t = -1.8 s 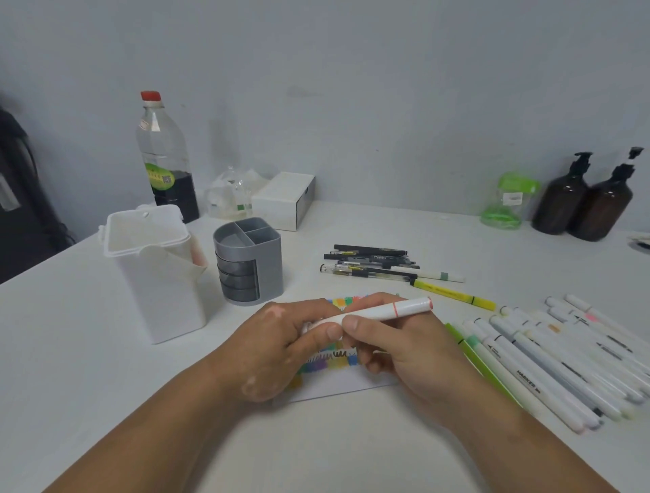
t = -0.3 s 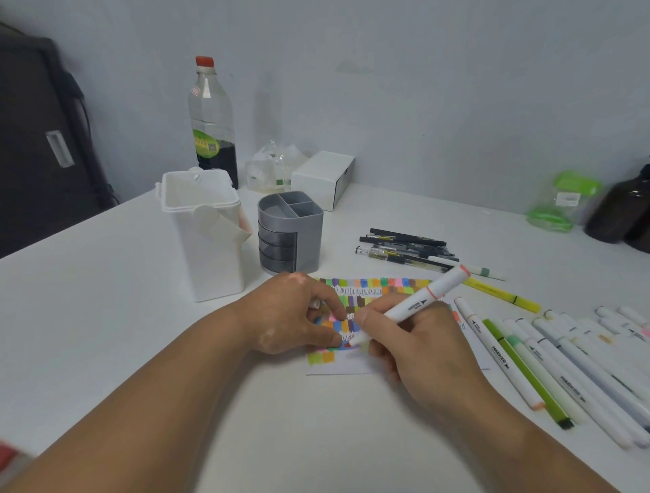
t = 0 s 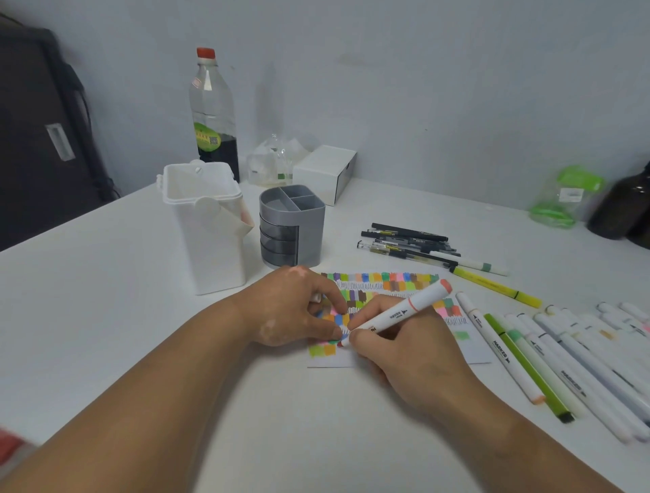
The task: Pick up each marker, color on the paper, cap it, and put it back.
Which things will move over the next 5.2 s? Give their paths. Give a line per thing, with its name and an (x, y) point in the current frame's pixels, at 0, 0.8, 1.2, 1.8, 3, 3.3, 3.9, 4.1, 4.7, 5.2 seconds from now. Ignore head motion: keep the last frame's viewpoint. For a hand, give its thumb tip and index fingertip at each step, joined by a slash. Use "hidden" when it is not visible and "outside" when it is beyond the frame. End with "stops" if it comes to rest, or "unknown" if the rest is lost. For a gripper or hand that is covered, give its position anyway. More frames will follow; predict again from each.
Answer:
white marker with coral end: (398, 313) (392, 318) (396, 317) (422, 303) (443, 286) (441, 279) (411, 349) (459, 340) (521, 366) (521, 366)
yellow highlighter: (498, 288) (498, 288) (498, 288) (498, 288) (498, 288) (498, 288) (498, 288) (498, 288) (489, 281) (457, 244)
left hand: (348, 330)/(346, 314) (346, 331)/(346, 314) (347, 332)/(346, 315) (346, 327)/(347, 305) (375, 303)/(376, 290) (377, 302)/(376, 291) (362, 304)/(378, 288) (366, 312)/(372, 281) (349, 313)/(359, 297) (351, 307)/(362, 302)
right hand: (351, 335)/(350, 333) (349, 342)/(349, 339) (352, 343)/(352, 343) (374, 325)/(370, 325) (400, 291)/(395, 287) (397, 280)/(395, 288) (386, 325)/(396, 333) (433, 327)/(443, 331) (519, 288)/(503, 286) (451, 251)/(449, 245)

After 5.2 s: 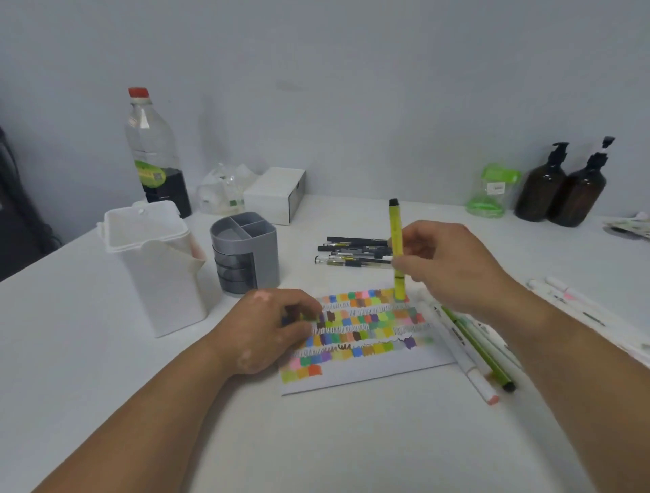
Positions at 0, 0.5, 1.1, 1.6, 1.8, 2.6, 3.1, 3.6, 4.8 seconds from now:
yellow highlighter: (397, 249) (360, 293) (411, 283) (367, 335) (364, 337) (366, 335) (397, 308) (423, 283) (381, 296)
left hand: (313, 322)/(322, 316) (341, 304)/(350, 304) (334, 303)/(337, 306) (330, 354)/(322, 335) (329, 356)/(323, 333) (327, 355)/(321, 334) (330, 335)/(321, 318) (281, 296)/(297, 278) (321, 301)/(337, 301)
right hand: (394, 256)/(391, 251) (337, 306)/(336, 299) (385, 283)/(384, 288) (339, 362)/(336, 362) (338, 361)/(332, 361) (340, 361)/(339, 363) (359, 328)/(367, 335) (392, 286)/(390, 283) (360, 296)/(355, 291)

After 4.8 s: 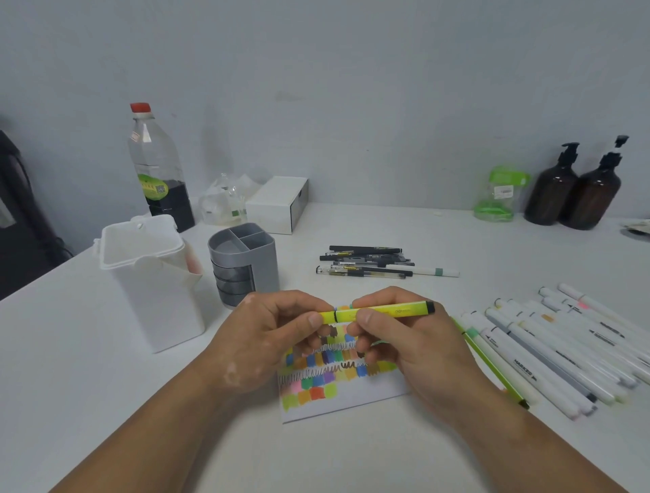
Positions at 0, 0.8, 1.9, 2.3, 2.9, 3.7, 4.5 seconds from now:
yellow highlighter: (378, 312) (344, 316) (440, 353) stops
white marker with gray-green band: (424, 270) (424, 270) (425, 268) (442, 266) (368, 296) (370, 312) (377, 347)
left hand: (318, 316)/(335, 315) (301, 301)/(315, 298) (313, 319)/(315, 319) (315, 313)/(317, 314) (330, 327)/(335, 310) (337, 314)/(347, 325) (329, 368)/(325, 351)
right hand: (358, 310)/(353, 305) (360, 323)/(360, 316) (452, 273)/(444, 270) (476, 263)/(463, 264) (340, 312)/(341, 302) (337, 313)/(340, 315) (344, 375)/(343, 374)

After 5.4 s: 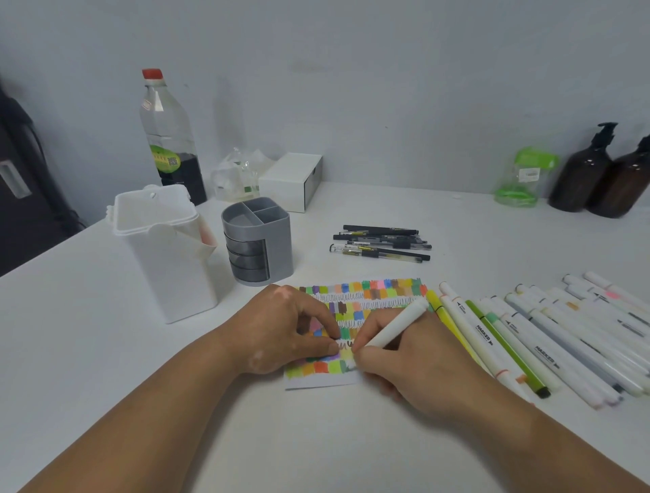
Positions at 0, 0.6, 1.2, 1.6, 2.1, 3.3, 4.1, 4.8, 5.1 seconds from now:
white marker with gray-green band: (392, 330) (394, 325) (450, 277) (443, 274) (399, 288) (461, 340) hidden hidden (519, 322)
left hand: (341, 344)/(340, 334) (342, 343)/(339, 334) (302, 290)/(323, 278) (325, 280)/(324, 280) (343, 299)/(345, 294) (350, 336)/(352, 314) (391, 339)/(395, 328) (415, 331)/(408, 319) (417, 323)/(407, 318)
right hand: (359, 358)/(354, 357) (363, 352)/(364, 355) (403, 280)/(408, 278) (407, 275)/(411, 270) (388, 289)/(382, 285) (457, 338)/(475, 348) (514, 312)/(518, 304) (513, 301)/(521, 293) (575, 276)/(574, 266)

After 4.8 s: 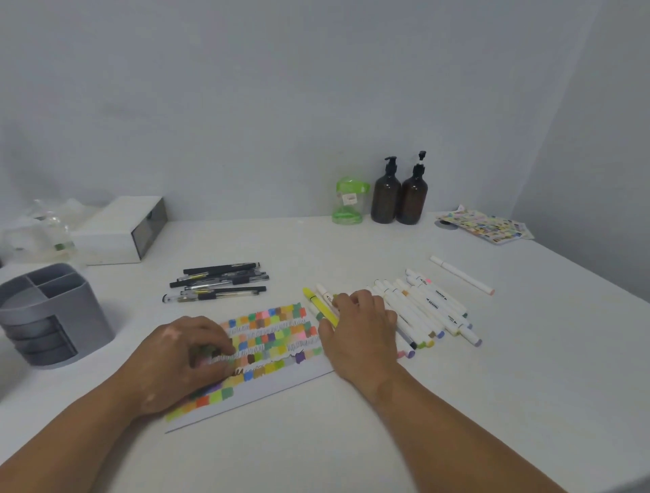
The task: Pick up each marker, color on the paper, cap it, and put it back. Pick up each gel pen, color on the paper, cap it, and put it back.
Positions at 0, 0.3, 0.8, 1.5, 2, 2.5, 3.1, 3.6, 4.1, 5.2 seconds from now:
clear gel pen with black grip: (217, 295) (217, 295) (217, 295) (217, 295) (217, 295) (217, 294) (260, 296) (268, 322) (272, 330) (279, 363)
white marker with pale pink end: (462, 275) (462, 275) (465, 266) (446, 292) (448, 293) (435, 292) stops
left hand: (233, 369)/(233, 358) (236, 360)/(233, 356) (226, 358)/(225, 346) (242, 351)/(237, 350) (236, 354)/(234, 353) (219, 363)/(212, 359) (186, 325)/(184, 333) (243, 335)/(244, 345) (246, 347)/(255, 352) (232, 390)/(226, 366)
right hand: (325, 315)/(334, 305) (359, 286)/(363, 277) (475, 272)/(479, 279) (467, 292)/(459, 297) (462, 280)/(457, 286) (237, 290)/(236, 298) (280, 292)/(275, 300) (248, 329)/(254, 327) (252, 328)/(250, 338) (234, 395)/(229, 400)

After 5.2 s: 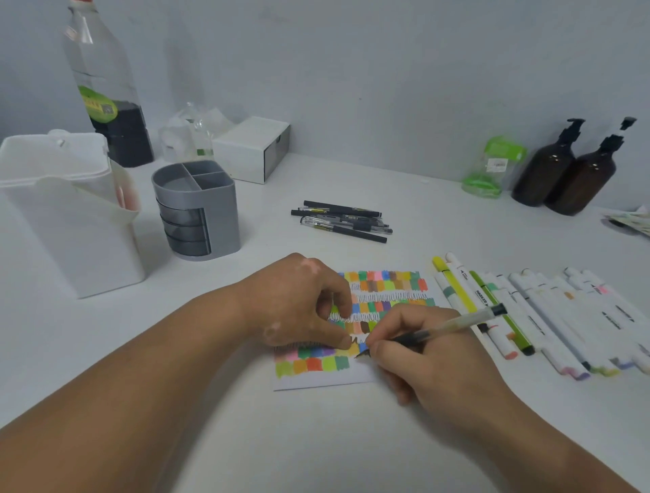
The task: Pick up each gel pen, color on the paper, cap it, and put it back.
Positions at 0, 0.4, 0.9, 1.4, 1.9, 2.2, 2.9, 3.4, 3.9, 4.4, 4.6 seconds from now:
clear gel pen with black grip: (433, 331) (423, 335) (426, 332) (474, 309) (511, 273) (509, 269) (452, 277) (447, 278) (409, 319) (452, 331) (452, 331)
left hand: (358, 340)/(349, 312) (361, 341)/(352, 320) (361, 341)/(353, 319) (361, 321)/(357, 299) (361, 284)/(369, 245) (373, 282)/(383, 265) (381, 291)/(390, 277) (392, 288)/(396, 283) (383, 280)/(383, 254) (346, 276)/(345, 280) (341, 269)/(341, 274)
right hand: (372, 349)/(367, 352) (363, 350)/(360, 359) (369, 347)/(366, 357) (405, 310)/(405, 321) (471, 277)/(463, 272) (473, 277)/(468, 269) (427, 271)/(425, 273) (432, 265)/(428, 284) (406, 325)/(416, 335) (434, 275)/(434, 276) (387, 236)/(383, 236)

